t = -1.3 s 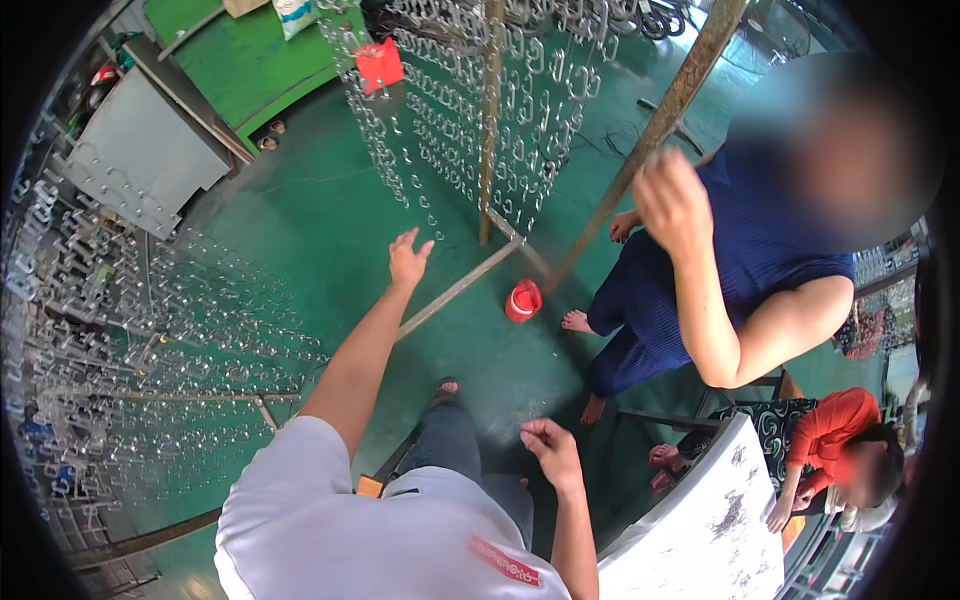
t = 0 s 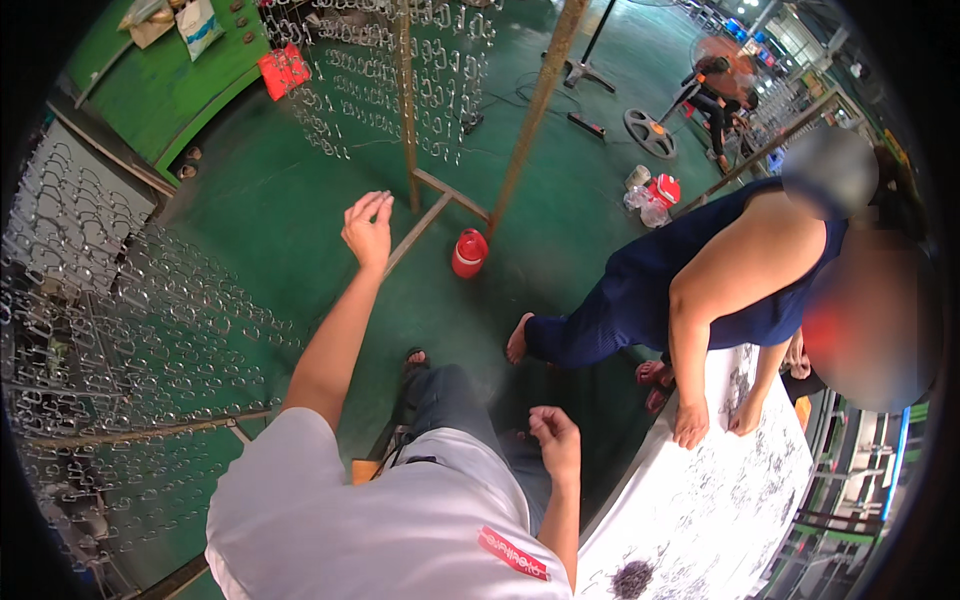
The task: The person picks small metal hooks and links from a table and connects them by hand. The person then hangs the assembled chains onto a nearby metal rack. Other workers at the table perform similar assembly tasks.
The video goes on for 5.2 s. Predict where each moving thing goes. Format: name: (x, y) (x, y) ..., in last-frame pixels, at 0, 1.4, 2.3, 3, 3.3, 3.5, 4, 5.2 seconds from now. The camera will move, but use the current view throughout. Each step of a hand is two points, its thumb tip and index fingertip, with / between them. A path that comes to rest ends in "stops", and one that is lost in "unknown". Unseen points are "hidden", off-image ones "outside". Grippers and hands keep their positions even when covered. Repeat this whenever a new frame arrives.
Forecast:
chain of metal hooks and links: hidden (616, 493) (607, 510) (610, 522) (621, 521) (621, 516) (637, 502) (628, 526)
flat silver link: hidden hidden (676, 531) (663, 522) (668, 512) (663, 523) (657, 512) hidden
thin wire hook: hidden hidden (660, 515) (660, 515) (660, 515) (660, 515) (657, 511) (637, 533)
left hand: (390, 200)/(386, 194) (611, 489)/(625, 484) (645, 486)/(657, 486) (657, 512)/(662, 511) (657, 498)/(659, 496) (647, 509)/(652, 505) (635, 497)/(642, 494) (621, 519)/(628, 519)
right hand: (533, 418)/(532, 413) (611, 496)/(615, 498) (601, 514)/(608, 515) (603, 526)/(611, 530) (615, 524)/(617, 528) (621, 519)/(623, 523) (647, 514)/(651, 512) (640, 534)/(642, 538)

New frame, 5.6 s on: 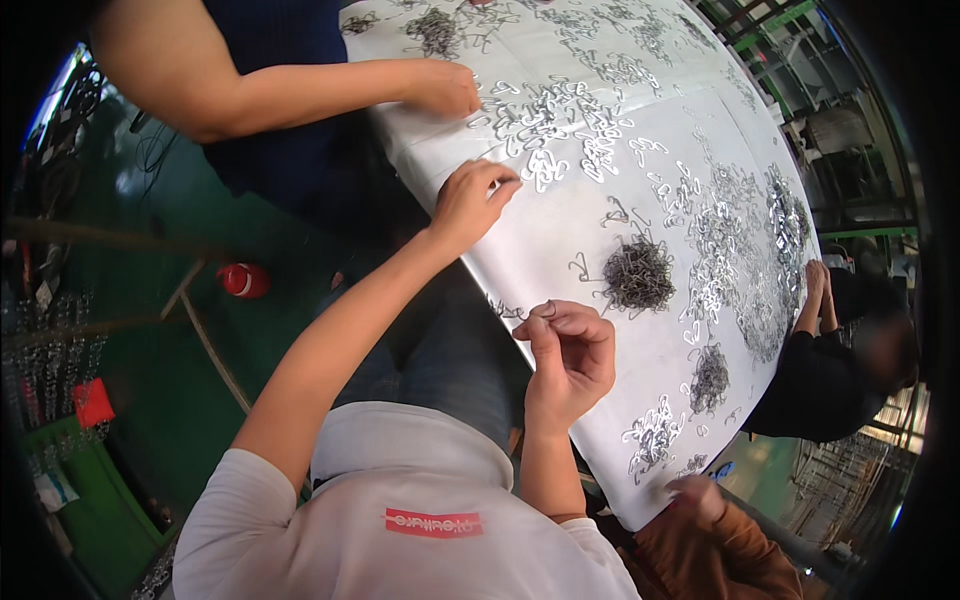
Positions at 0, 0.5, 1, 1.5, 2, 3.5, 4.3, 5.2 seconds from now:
chain of metal hooks and links: (510, 312) (502, 322) (466, 300) (440, 304) (443, 308) (476, 332) (439, 319) (459, 303)
flat silver link: hidden (527, 166) (473, 276) (439, 290) (449, 296) hidden hidden hidden
thin wire hook: (579, 267) (579, 267) (579, 267) (579, 267) (573, 260) (494, 326) hidden hidden
flat silver link: hidden hidden hidden hidden hidden (513, 213) (448, 296) hidden
thin wire hook: hidden hidden hidden hidden hidden hidden (597, 274) (470, 306)
left hand: (516, 185)/(513, 179) (528, 159)/(522, 151) (459, 282)/(463, 267) (426, 298)/(428, 289) (436, 303)/(438, 293) (501, 218)/(502, 213) (436, 304)/(438, 292) (447, 308)/(447, 298)
right hand: (530, 321)/(556, 324) (512, 331)/(534, 331) (468, 305)/(482, 305) (594, 263)/(597, 263) (575, 258)/(580, 256) (490, 335)/(518, 343) (598, 273)/(601, 266) (490, 297)/(484, 293)

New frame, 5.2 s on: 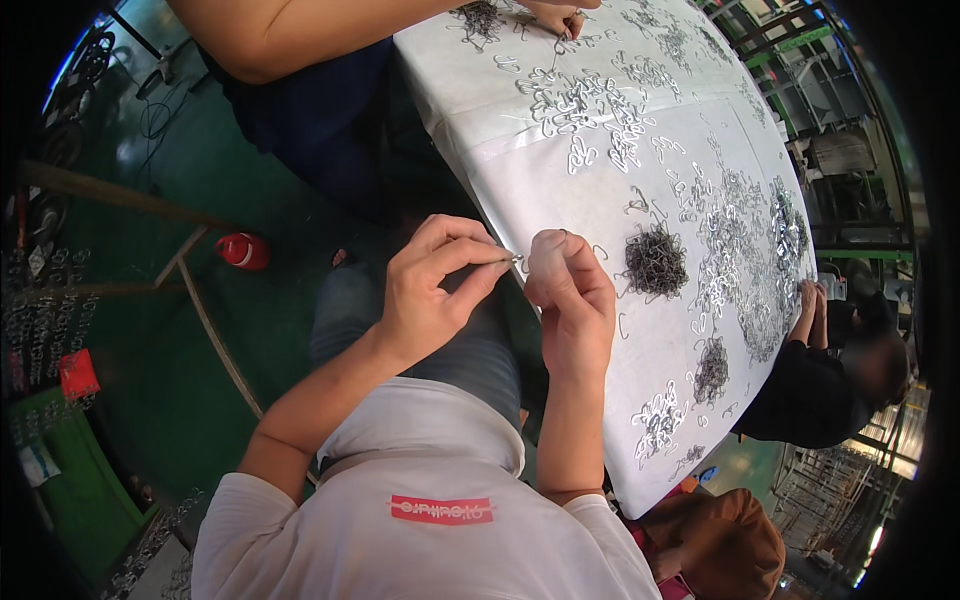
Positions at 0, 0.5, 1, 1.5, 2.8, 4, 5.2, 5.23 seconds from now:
chain of metal hooks and links: (513, 259) (521, 256) (541, 295) (509, 309) (456, 276) (417, 273) (420, 290) (420, 289)
left hand: (496, 266)/(501, 254) (507, 244)/(514, 224) (575, 147)/(581, 141) (555, 140)/(560, 130) (445, 266)/(451, 258) (376, 233)/(385, 223) (401, 276)/(405, 270) (401, 276)/(406, 270)
right hand: (547, 254)/(540, 250) (547, 254)/(549, 247) (543, 311)/(544, 304) (515, 311)/(516, 304) (687, 270)/(695, 267) (639, 258)/(669, 240) (682, 262)/(695, 256) (686, 260)/(699, 255)

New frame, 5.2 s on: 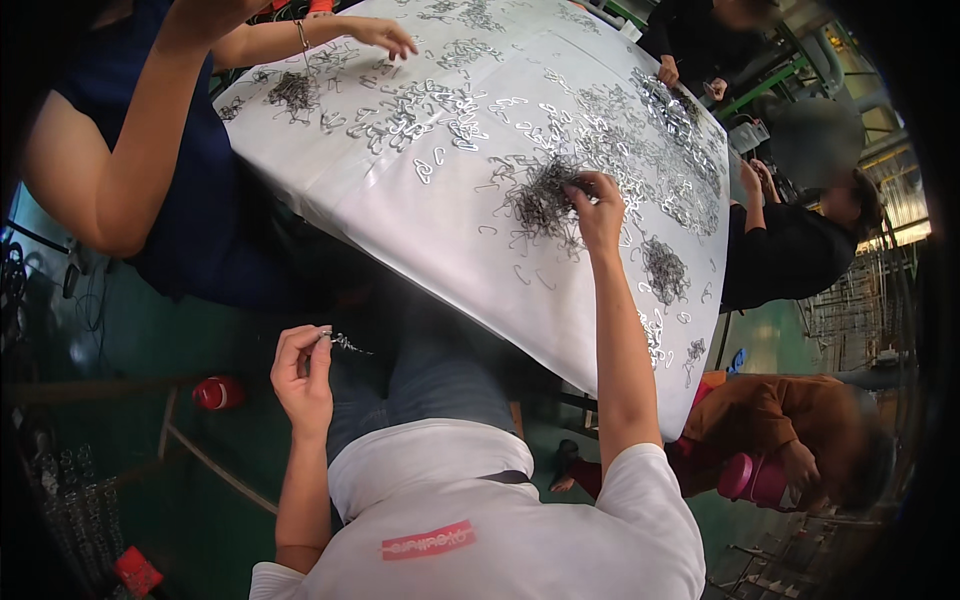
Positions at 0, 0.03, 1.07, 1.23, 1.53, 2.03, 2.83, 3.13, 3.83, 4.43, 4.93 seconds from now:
chain of metal hooks and links: (345, 343) (344, 343) (348, 339) (355, 339) (353, 339) (346, 337) (358, 328) (357, 339) (354, 327) (359, 333) (387, 327)
tangled clump of dark wire hooks: (549, 195) (552, 190) (590, 197) (598, 208) (585, 206) (555, 211) stops
left hand: (324, 341)/(325, 334) (324, 340)/(325, 333) (321, 342)/(322, 333) (323, 342)/(323, 333) (327, 343)/(326, 335) (322, 344)/(319, 334) (328, 345)/(327, 337) (324, 354)/(322, 346) (326, 311)/(329, 305) (325, 324)/(327, 318) (352, 333)/(354, 326)
right hand: (570, 190)/(579, 178) (573, 187)/(582, 175) (596, 206)/(603, 197) (606, 212)/(615, 205) (598, 204)/(608, 196) (595, 205)/(592, 191) (555, 146)/(557, 143) (561, 156)/(565, 153) (539, 298)/(540, 302) (588, 270)/(593, 267) (613, 209)/(612, 204)

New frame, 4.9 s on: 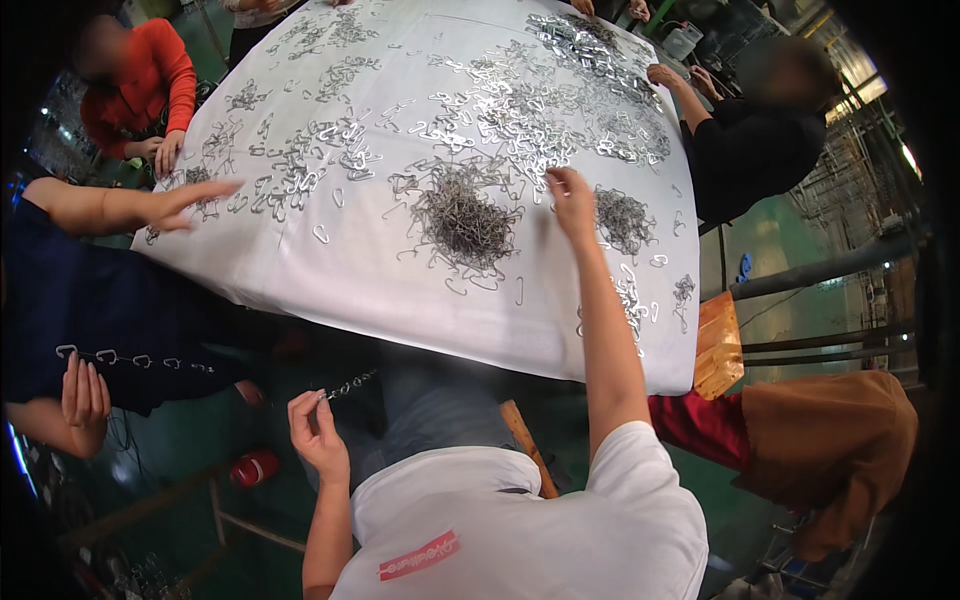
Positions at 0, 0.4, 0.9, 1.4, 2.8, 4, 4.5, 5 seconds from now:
chain of metal hooks and links: (350, 385) (348, 389) (348, 400) (341, 403) (348, 392) stops
tangled clump of dark wire hooks: (466, 223) (466, 223) (466, 223) (466, 223) (468, 230) (495, 215) stops
left hand: (321, 401)/(320, 395) (322, 405)/(322, 399) (325, 415)/(322, 408) (323, 422)/(319, 417) (320, 384)/(322, 375) (336, 411)/(333, 406) (336, 408)/(333, 402) (320, 408)/(318, 400)
right hand: (544, 180)/(544, 174) (568, 178)/(570, 173) (478, 168)/(484, 149) (480, 149)/(468, 138) (438, 194)/(445, 174) (375, 217)/(388, 182) (366, 266)/(365, 230) (349, 222)/(349, 203)

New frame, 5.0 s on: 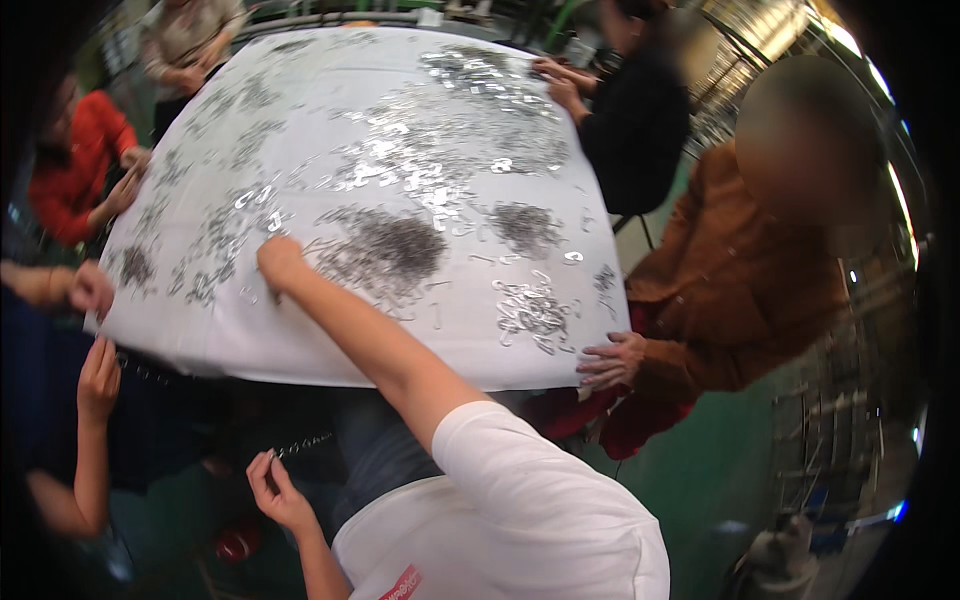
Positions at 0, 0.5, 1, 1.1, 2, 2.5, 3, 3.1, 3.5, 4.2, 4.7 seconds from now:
thin wire hook: hidden (302, 304) (291, 436) (291, 438) hidden hidden hidden hidden hidden hidden hidden
flat silver link: hidden hidden hidden hidden hidden hidden (270, 390) (279, 419) (285, 444) hidden hidden
thin wire hook: hidden hidden hidden hidden hidden hidden hidden hidden hidden (320, 233) (290, 417)
left hand: (273, 460)/(270, 453) (277, 454)/(273, 445) (289, 451)/(285, 443) (295, 450)/(288, 444) (258, 290)/(255, 274) (269, 278)/(267, 279) (263, 392)/(263, 380) (273, 423)/(273, 409) (286, 451)/(281, 440) (289, 460)/(283, 448) (294, 441)/(283, 440)
right hand: (275, 283)/(273, 264) (300, 309)/(301, 306) (291, 430)/(288, 428) (297, 434)/(293, 433) (301, 442)/(302, 436) (314, 454)/(313, 448) (312, 448)/(314, 442) (310, 446)/(313, 440) (304, 455)/(303, 444) (320, 238)/(329, 232) (292, 420)/(294, 419)

